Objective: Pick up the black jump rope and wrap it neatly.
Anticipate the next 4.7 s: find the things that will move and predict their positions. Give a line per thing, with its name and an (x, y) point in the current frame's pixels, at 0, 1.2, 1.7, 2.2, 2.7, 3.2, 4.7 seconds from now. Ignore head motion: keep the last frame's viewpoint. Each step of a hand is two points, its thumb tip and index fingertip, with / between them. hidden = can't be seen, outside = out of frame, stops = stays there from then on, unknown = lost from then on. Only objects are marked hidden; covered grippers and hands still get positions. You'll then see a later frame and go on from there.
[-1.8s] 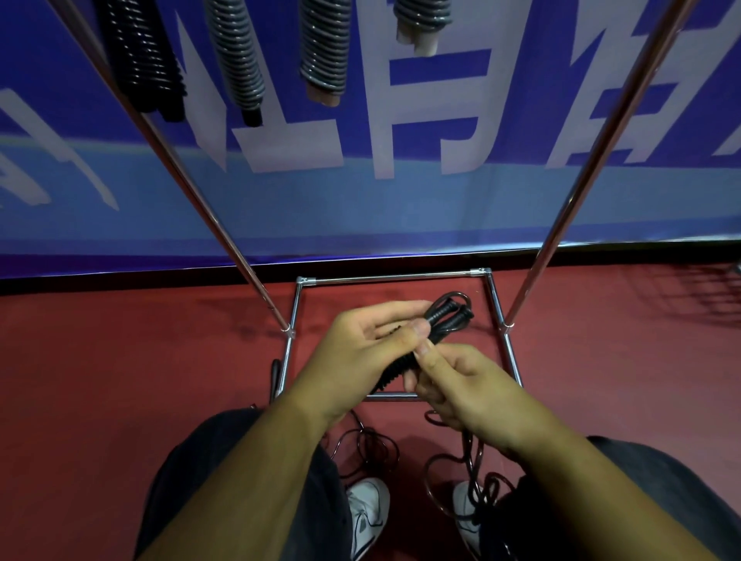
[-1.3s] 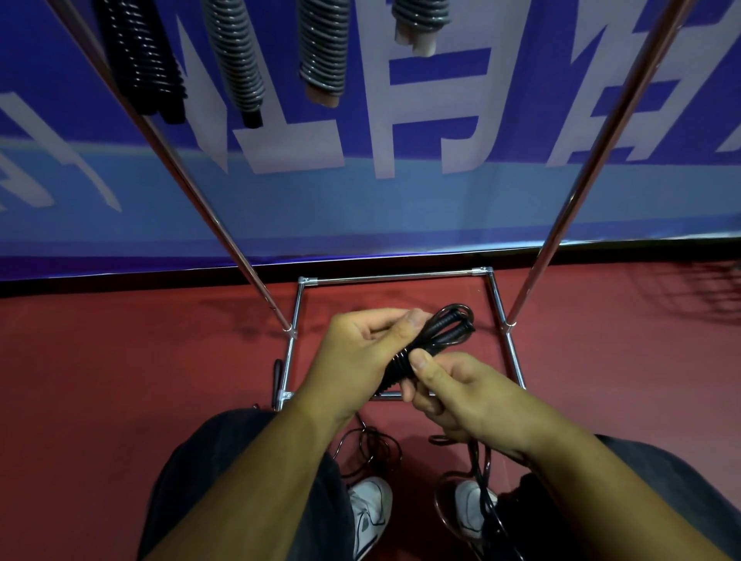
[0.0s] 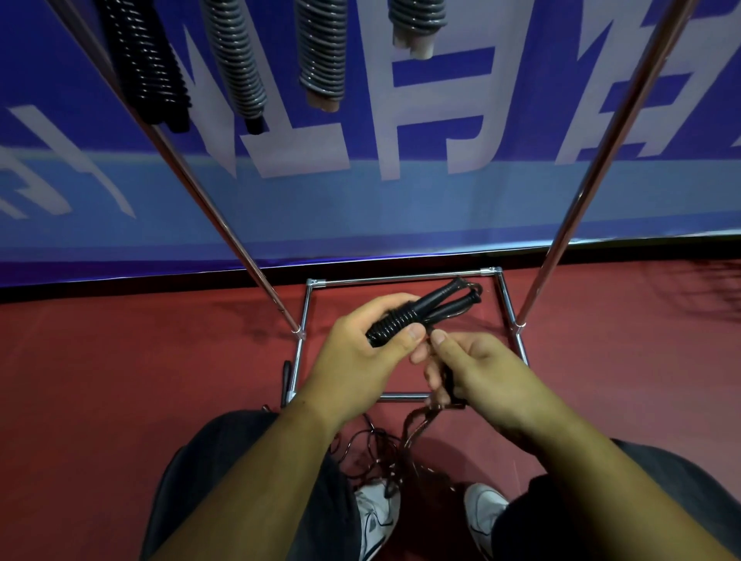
black jump rope: (415, 315) (442, 340) (425, 338) (386, 301) (406, 314) (422, 330) (422, 329)
left hand: (418, 328)/(426, 303) (446, 358)/(441, 302) (434, 351)/(445, 326) (397, 313)/(397, 283) (415, 328)/(419, 298) (421, 348)/(434, 312) (424, 345)/(434, 302)
right hand: (432, 331)/(413, 366) (450, 312)/(457, 356) (433, 312)/(412, 375) (401, 396)/(391, 380) (415, 346)/(398, 339) (439, 303)/(430, 370) (440, 310)/(432, 365)

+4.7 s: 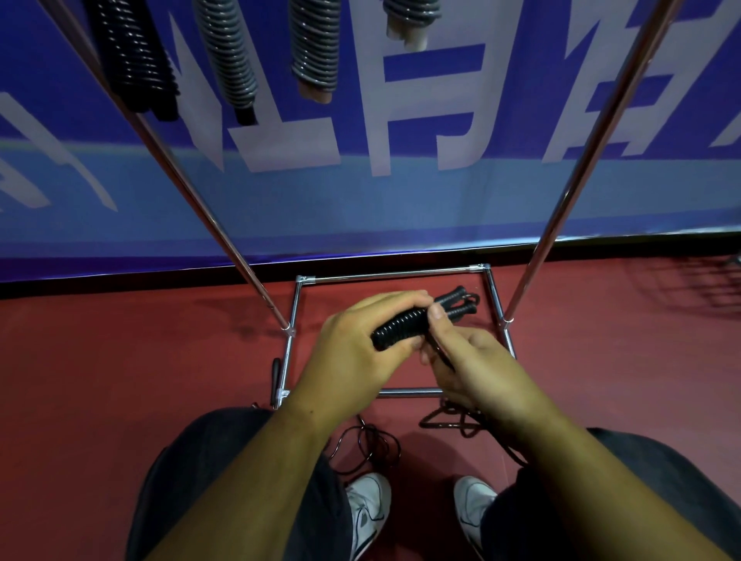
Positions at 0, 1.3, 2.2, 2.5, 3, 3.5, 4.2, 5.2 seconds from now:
black jump rope: (415, 323) (414, 329) (395, 313) (409, 325) (413, 336) (397, 329) (411, 331) (394, 312)
left hand: (416, 339)/(427, 296) (412, 318)/(426, 308) (404, 333)/(404, 279) (413, 344)/(419, 283) (413, 323)/(416, 287) (414, 351)/(414, 307) (422, 346)/(429, 304) (403, 323)/(407, 291)
right hand: (433, 303)/(425, 358) (427, 315)/(432, 362) (408, 347)/(404, 363) (430, 299)/(424, 365) (421, 316)/(419, 357) (412, 326)/(408, 385) (432, 300)/(439, 369) (415, 359)/(416, 376)

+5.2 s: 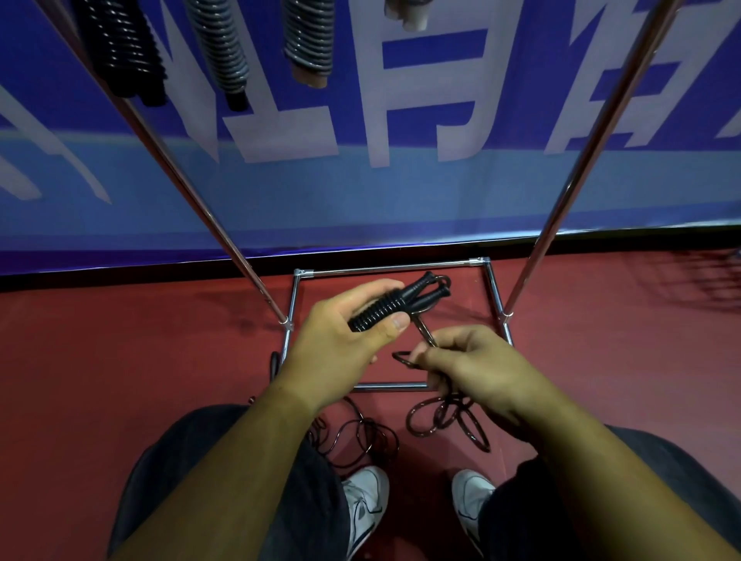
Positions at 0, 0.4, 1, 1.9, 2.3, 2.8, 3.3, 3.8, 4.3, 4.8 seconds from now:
black jump rope: (391, 307) (371, 287) (401, 312) (398, 342) (395, 317) (417, 331) (398, 351) (387, 310) (408, 326) (394, 306)
left hand: (401, 318)/(405, 285) (386, 297)/(385, 262) (410, 328)/(416, 289) (408, 326)/(427, 304) (408, 333)/(416, 302) (422, 338)/(437, 300) (409, 320)/(430, 303) (406, 310)/(417, 297) (426, 333)/(431, 293) (409, 317)/(413, 284)
right hand: (413, 355)/(414, 371) (420, 350)/(403, 336) (422, 298)/(417, 355) (418, 324)/(403, 354) (422, 307)/(412, 354) (436, 297)/(439, 350) (424, 320)/(426, 370) (426, 330)/(405, 348) (437, 308)/(421, 351) (438, 296)/(403, 328)

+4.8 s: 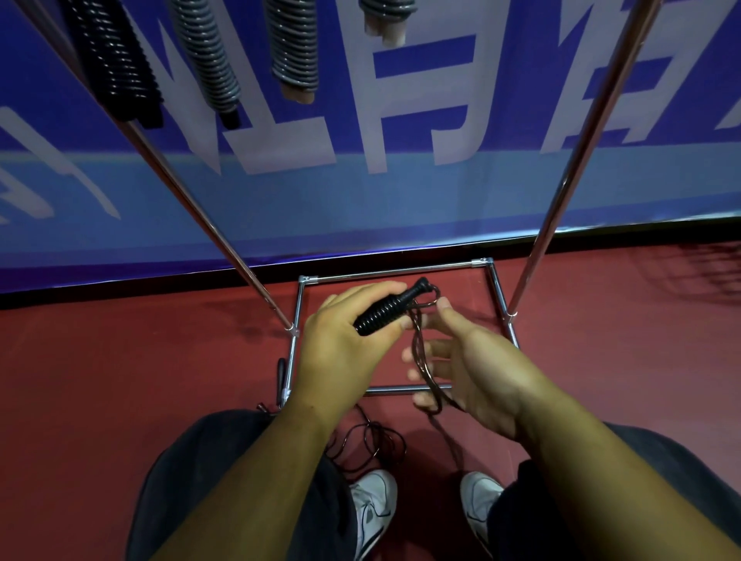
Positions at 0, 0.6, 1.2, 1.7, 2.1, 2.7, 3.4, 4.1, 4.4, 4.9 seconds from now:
black jump rope: (388, 310) (391, 317) (399, 340) (390, 318) (407, 330) (388, 323) (405, 329) (406, 340) (388, 364) (393, 330)
left hand: (404, 320)/(406, 287) (407, 323)/(407, 294) (416, 323)/(429, 289) (410, 326)/(412, 296) (417, 341)/(427, 292) (410, 314)/(420, 305) (424, 336)/(423, 307) (415, 348)/(425, 321) (408, 334)/(424, 312) (414, 333)/(419, 317)
right hand: (431, 298)/(398, 331) (408, 304)/(422, 351) (422, 310)/(413, 341) (418, 303)/(425, 353) (424, 297)/(418, 344) (415, 307)/(424, 351) (425, 310)/(438, 363) (422, 310)/(424, 359) (414, 319)/(410, 354) (418, 315)/(421, 367)

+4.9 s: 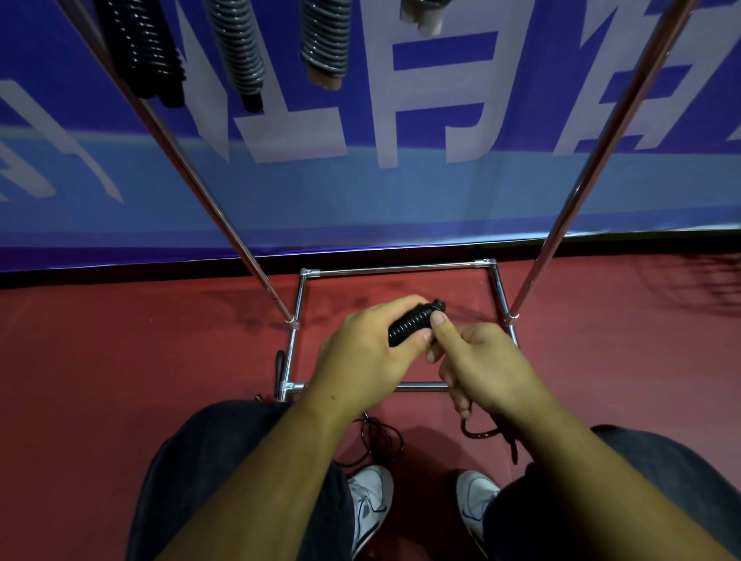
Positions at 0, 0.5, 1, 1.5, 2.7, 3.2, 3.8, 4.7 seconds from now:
black jump rope: (408, 325) (421, 331) (399, 324) (423, 338) (404, 351) (405, 347) (411, 344) (412, 320)
left hand: (429, 329)/(434, 313) (432, 341)/(446, 302) (419, 317)/(434, 305) (447, 344)/(440, 320) (421, 317)/(443, 300) (424, 314)/(438, 287) (428, 305)/(445, 284) (433, 323)/(431, 291)
right hand: (433, 311)/(433, 364) (445, 302)/(449, 347) (432, 315)/(425, 351) (436, 305)/(446, 373) (425, 324)/(431, 355) (450, 302)/(469, 354) (436, 311)/(430, 352) (432, 340)/(434, 368)

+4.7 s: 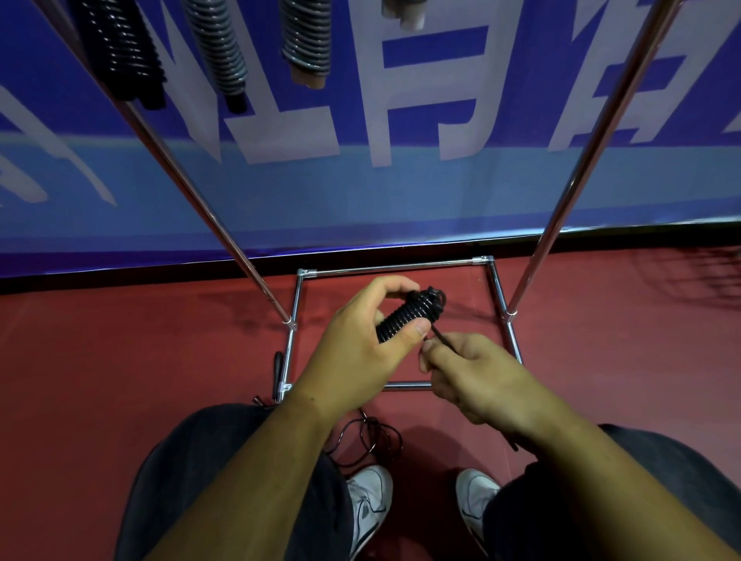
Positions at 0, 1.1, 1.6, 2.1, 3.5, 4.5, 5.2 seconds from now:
black jump rope: (403, 320) (403, 353) (416, 386) (424, 385) (425, 340) (410, 356) (410, 353)
left hand: (424, 323)/(421, 291) (418, 363)/(424, 342) (438, 401)/(453, 376) (440, 399)/(448, 328) (432, 333)/(444, 315) (414, 303)/(442, 296) (412, 301)/(443, 295)
right hand: (424, 340)/(425, 369) (427, 370)/(439, 383) (426, 363)/(465, 387) (432, 341)/(460, 378) (439, 364)/(458, 392) (454, 324)/(441, 287) (439, 320)/(439, 288)

